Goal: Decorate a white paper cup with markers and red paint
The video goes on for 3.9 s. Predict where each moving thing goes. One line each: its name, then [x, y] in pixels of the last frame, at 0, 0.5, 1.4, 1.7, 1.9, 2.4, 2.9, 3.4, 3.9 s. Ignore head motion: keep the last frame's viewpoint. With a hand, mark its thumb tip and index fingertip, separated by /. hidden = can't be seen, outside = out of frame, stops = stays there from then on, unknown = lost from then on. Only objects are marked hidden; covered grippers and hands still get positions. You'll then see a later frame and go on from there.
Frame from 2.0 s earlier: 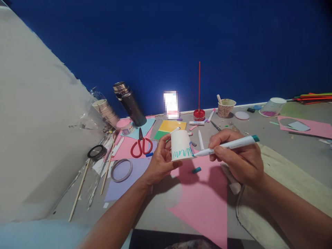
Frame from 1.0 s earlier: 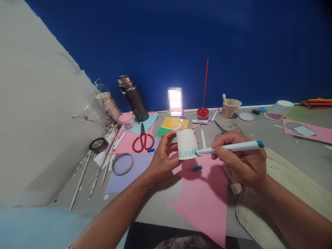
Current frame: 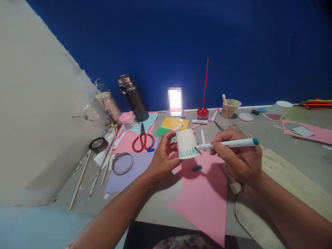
white paper cup: [188, 144] [188, 143] [186, 149] [187, 151] [189, 148] [185, 151] [181, 151] stops
white marker with teal end: [227, 145] [231, 141] [194, 142] [198, 143] [201, 139] [210, 126] [226, 127] [223, 141] [213, 147]
teal marker cap: [197, 168] [197, 168] [197, 168] [197, 168] [197, 168] [197, 168] [204, 171] [201, 161] [199, 163]
left hand: [189, 157]/[178, 134] [188, 158]/[178, 134] [183, 159]/[184, 133] [189, 166]/[184, 132] [186, 162]/[183, 131] [187, 157]/[191, 149] [196, 176]/[199, 175] [205, 167]/[208, 166] [203, 166]/[205, 173]
right hand: [214, 144]/[212, 147] [218, 139]/[216, 144] [191, 165]/[184, 139] [194, 163]/[189, 139] [197, 161]/[192, 135] [201, 144]/[204, 124] [221, 122]/[216, 127] [217, 139]/[218, 142] [204, 149]/[208, 153]

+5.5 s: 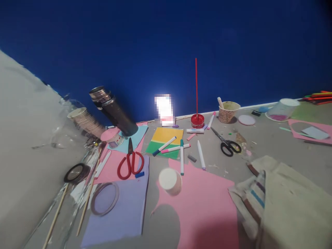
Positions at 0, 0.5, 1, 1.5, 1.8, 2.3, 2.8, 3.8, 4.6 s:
white paper cup: [170, 181] [170, 181] [170, 181] [170, 181] [170, 181] [170, 181] [170, 181] [162, 178] [173, 169]

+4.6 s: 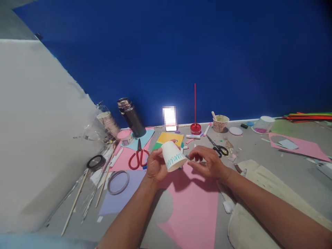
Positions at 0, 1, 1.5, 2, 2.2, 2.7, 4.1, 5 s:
white paper cup: [174, 156] [183, 160] [158, 139] [162, 143] [162, 144] [157, 143] [175, 147] [183, 151]
left hand: [164, 148]/[173, 139] [177, 172]/[182, 149] [155, 143]/[156, 133] [158, 143]/[161, 135] [158, 147]/[160, 137] [152, 146]/[159, 138] [174, 159]/[168, 141] [182, 164]/[175, 141]
right hand: [188, 162]/[188, 157] [185, 173]/[179, 141] [213, 126]/[213, 130] [200, 146]/[200, 150] [199, 150]/[197, 152] [201, 146]/[198, 147] [197, 136]/[194, 132] [194, 160]/[184, 134]

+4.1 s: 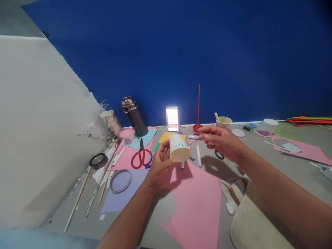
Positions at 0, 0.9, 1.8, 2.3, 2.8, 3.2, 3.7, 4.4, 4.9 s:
white paper cup: [179, 148] [187, 152] [198, 173] [203, 175] [191, 157] [192, 161] [190, 157] [188, 156] [185, 154]
white marker with lavender end: [199, 155] hidden hidden [200, 156] [215, 133] [217, 140] [218, 139] [198, 146] [207, 137]
left hand: [178, 160]/[172, 141] [186, 165]/[178, 142] [191, 180]/[201, 163] [196, 183]/[205, 167] [186, 171]/[184, 147] [186, 174]/[185, 148] [188, 174]/[182, 147] [188, 173]/[180, 141] [184, 168]/[178, 145]
right hand: [201, 138]/[198, 133] [199, 162]/[188, 136] [202, 160]/[199, 161] [203, 154]/[202, 155] [214, 130]/[214, 133] [213, 138]/[210, 141] [212, 138]/[209, 137] [193, 169]/[189, 144] [198, 164]/[195, 131]

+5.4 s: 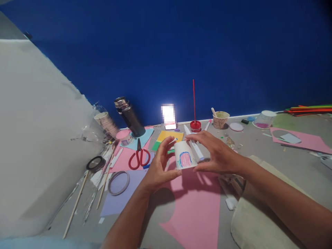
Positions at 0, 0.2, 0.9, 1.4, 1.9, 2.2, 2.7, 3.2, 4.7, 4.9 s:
white paper cup: [185, 155] [185, 158] [187, 159] [190, 160] [191, 161] [192, 162] [191, 162] [191, 163] stops
white marker with lavender end: [194, 143] [191, 145] [223, 148] [223, 151] [222, 152] [221, 152] [223, 151] [222, 151] [230, 149] [225, 153]
left hand: [184, 173]/[175, 140] [182, 172]/[180, 145] [186, 174]/[183, 146] [188, 176]/[186, 148] [188, 177]/[186, 148] [188, 178]/[186, 148] [188, 178]/[185, 149] [187, 179]/[185, 149] stops
right hand: [191, 168]/[184, 139] [192, 169]/[182, 140] [210, 149]/[209, 149] [209, 153]/[206, 151] [209, 153]/[206, 151] [209, 153]/[206, 153] [210, 152]/[207, 153] [209, 150]/[207, 152] [215, 150]/[213, 149] [211, 155]/[209, 155]

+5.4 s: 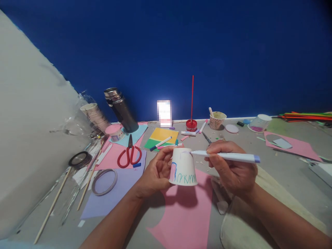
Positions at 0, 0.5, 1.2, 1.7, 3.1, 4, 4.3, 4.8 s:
white marker with lavender end: [226, 156] [225, 158] [222, 163] [226, 157] [219, 162] [221, 159] [221, 160] [223, 157]
right hand: [209, 155]/[207, 155] [208, 158]/[206, 159] [206, 164]/[204, 165] [210, 155]/[208, 157] [205, 162]/[202, 164] [208, 157]/[205, 160] [207, 158]/[204, 161] [208, 156]/[206, 160]

